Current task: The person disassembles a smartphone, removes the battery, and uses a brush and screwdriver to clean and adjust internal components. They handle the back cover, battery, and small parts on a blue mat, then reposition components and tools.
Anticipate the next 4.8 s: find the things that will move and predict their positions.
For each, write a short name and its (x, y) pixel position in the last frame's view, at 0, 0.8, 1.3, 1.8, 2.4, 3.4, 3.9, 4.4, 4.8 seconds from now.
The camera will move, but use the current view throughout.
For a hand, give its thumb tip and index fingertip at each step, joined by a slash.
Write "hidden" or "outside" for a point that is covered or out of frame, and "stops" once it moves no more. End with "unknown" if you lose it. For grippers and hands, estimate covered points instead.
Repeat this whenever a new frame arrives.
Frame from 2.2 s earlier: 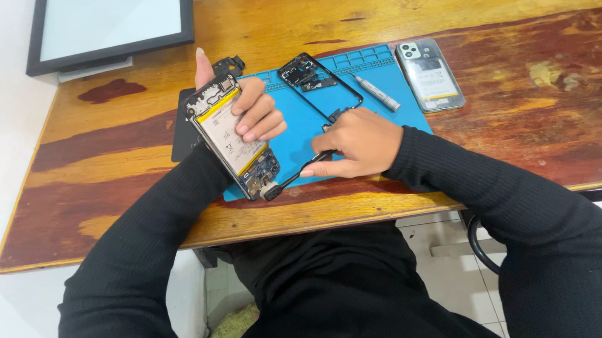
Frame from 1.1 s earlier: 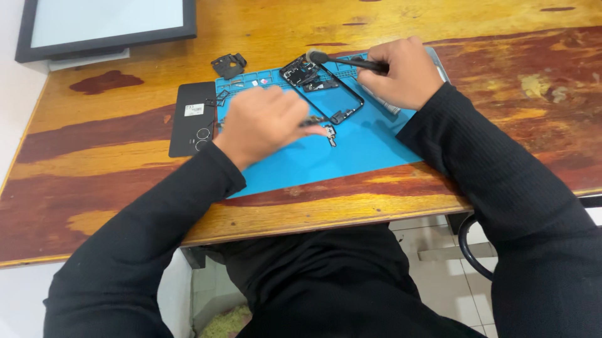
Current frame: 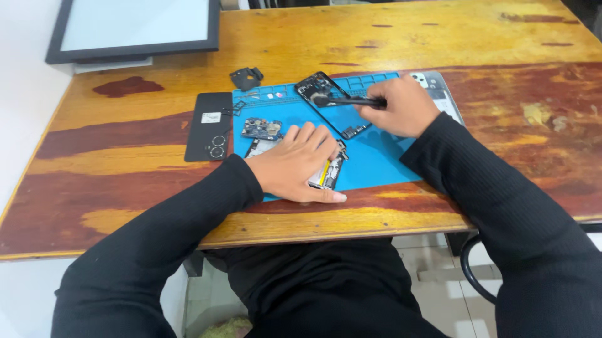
black cleaning brush: (352, 100) (339, 122) (332, 125) (327, 124) (308, 130) (315, 130) (318, 132) (322, 126) (319, 124)
blue phone motherboard: (262, 129) (273, 125) (269, 130) (265, 139) (260, 138) (265, 148) (267, 146) (269, 146) (267, 156)
left hand: (339, 204)/(329, 157) (272, 140)/(269, 115) (274, 120)/(271, 109) (270, 129)/(266, 121) (262, 125)/(267, 113) (264, 155)/(260, 130) (261, 163)/(265, 130) (267, 163)/(273, 129) (269, 171)/(270, 134)
right hand: (361, 110)/(376, 111) (345, 132)/(351, 126) (342, 135)/(347, 130) (341, 134)/(343, 129) (336, 134)/(336, 129) (339, 134)/(340, 129) (339, 138)/(343, 131) (342, 136)/(348, 129) (339, 134)/(342, 127)

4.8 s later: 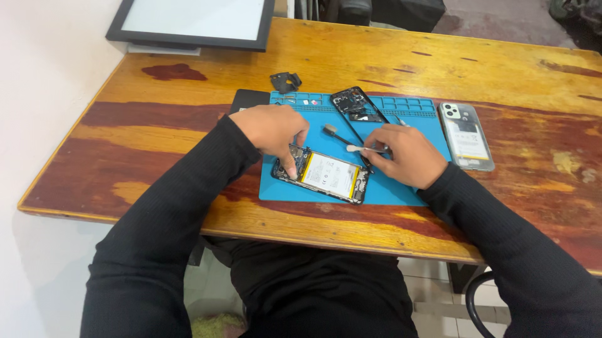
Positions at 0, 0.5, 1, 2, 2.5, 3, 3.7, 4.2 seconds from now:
thin metal pry tool: (367, 149) (359, 154) (352, 168) (351, 158) (350, 159) (341, 157) (333, 153) (331, 151)
left hand: (289, 178)/(295, 143) (298, 183)/(312, 153) (296, 183)/(313, 157) (296, 185)/(316, 155) (297, 185)/(315, 156) (298, 184)/(313, 155) (300, 182)/(306, 147) (300, 181)/(309, 149)
right hand: (364, 154)/(367, 148) (361, 159)/(359, 152) (357, 173)/(344, 162) (355, 165)/(344, 152) (355, 165)/(343, 153) (345, 162)/(336, 153) (341, 156)/(330, 149) (336, 155)/(326, 147)

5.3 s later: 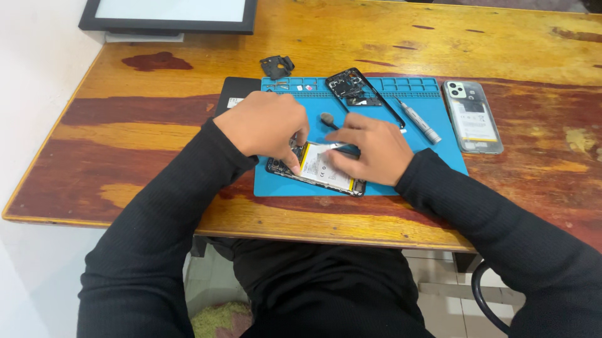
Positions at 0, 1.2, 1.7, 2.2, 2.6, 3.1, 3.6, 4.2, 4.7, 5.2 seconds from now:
thin metal pry tool: (339, 150) (323, 166) (324, 175) (330, 181) (332, 181) (323, 177) (306, 184) (310, 179) (313, 173) (313, 172)
left hand: (295, 175)/(296, 144) (285, 162)/(290, 122) (284, 162)/(290, 122) (304, 150)/(292, 123) (302, 155)/(292, 119) (301, 154)/(292, 119) (295, 152)/(284, 117) (296, 152)/(286, 117) (297, 152)/(287, 117) (298, 147)/(292, 117)
right hand: (329, 157)/(329, 140) (309, 190)/(302, 158) (311, 192)/(305, 154) (318, 194)/(308, 156) (324, 193)/(314, 159) (326, 180)/(299, 159) (310, 190)/(297, 162) (305, 187)/(296, 163) (306, 183)/(297, 162) (304, 182)/(296, 160)

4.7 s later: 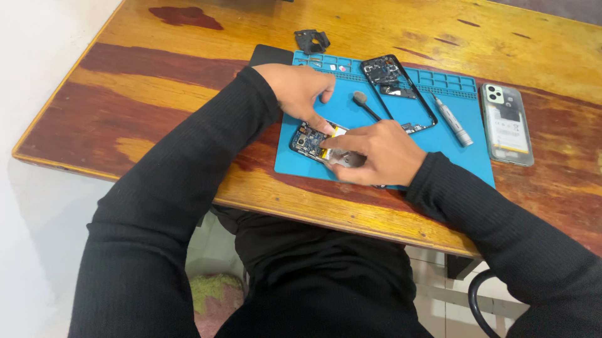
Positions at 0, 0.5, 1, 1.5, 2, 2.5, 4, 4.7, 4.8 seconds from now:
opened phone body with battery: (336, 150) (337, 149) (336, 148) (345, 151) (355, 150) (353, 150) (345, 150) stops
blue phone motherboard: (309, 141) (310, 138) (311, 136) (317, 138) (326, 137) (325, 136) (319, 135) (314, 134) (314, 134)
thin metal pry tool: (343, 159) (343, 159) (344, 157) (351, 158) (356, 156) (355, 155) (350, 155) stops
left hand: (327, 136)/(320, 99) (329, 131)/(324, 100) (328, 129)/(327, 102) (324, 124)/(330, 100) (310, 151)/(334, 138) (312, 152)/(328, 141) (323, 158)/(327, 138) (322, 155)/(328, 126) (321, 155)/(327, 128)
right hand: (335, 168)/(328, 146) (333, 167)/(326, 143) (331, 165)/(328, 144) (340, 172)/(339, 150) (346, 169)/(340, 146) (345, 169)/(341, 148) (342, 167)/(340, 151) (339, 168)/(334, 149) (338, 168)/(335, 149)

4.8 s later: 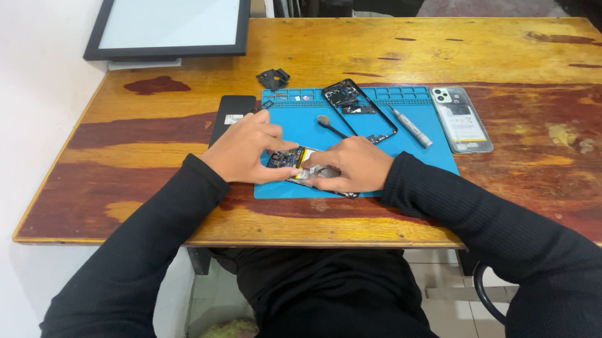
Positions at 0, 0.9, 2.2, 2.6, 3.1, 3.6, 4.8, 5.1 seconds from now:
blue phone motherboard: (284, 158) (289, 164) (284, 159) (285, 160) (288, 160) (288, 168) (285, 176) (285, 176)
thin metal pry tool: (319, 172) (317, 168) (317, 170) (317, 172) (369, 110) (366, 139) (387, 121) (377, 136)
left hand: (293, 176)/(294, 150) (295, 179)/(282, 156) (295, 172)/(294, 152) (297, 177)/(297, 155) (303, 186)/(309, 161) (306, 188)/(316, 155) (302, 204)/(313, 155) (301, 203)/(311, 161)
right hand: (311, 185)/(306, 168) (308, 182)/(305, 167) (311, 183)/(308, 168) (312, 185)/(306, 169) (368, 116)/(368, 108) (362, 147)/(361, 141) (387, 125)/(381, 120) (376, 139)/(372, 137)

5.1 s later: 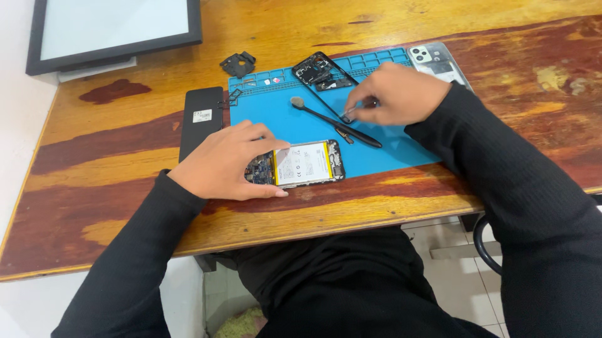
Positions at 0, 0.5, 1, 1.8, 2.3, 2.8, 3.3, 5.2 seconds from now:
opened phone body with battery: (295, 164) (294, 166) (294, 165) (293, 164) (285, 158) (285, 158) (286, 158) (282, 161)
blue phone motherboard: (261, 168) (259, 170) (259, 169) (257, 168) (252, 158) stops
thin metal pry tool: (354, 110) (346, 127) (353, 132) (349, 129) (337, 146) (336, 144) (336, 146) (339, 131)
small charging circuit board: (344, 135) (344, 135) (344, 135) (347, 130) (328, 162) stops
left hand: (281, 196)/(285, 148) (282, 198)/(284, 151) (282, 196)/(284, 152) (280, 196)/(282, 151) (270, 180)/(275, 140) (272, 181)/(274, 144) (272, 180)/(275, 143) outside
right hand: (353, 114)/(348, 111) (340, 137)/(334, 132) (357, 138)/(357, 125) (353, 136)/(349, 125) (331, 163)/(324, 160) (327, 171)/(324, 156) (330, 179)/(328, 157) (326, 150)/(336, 134)

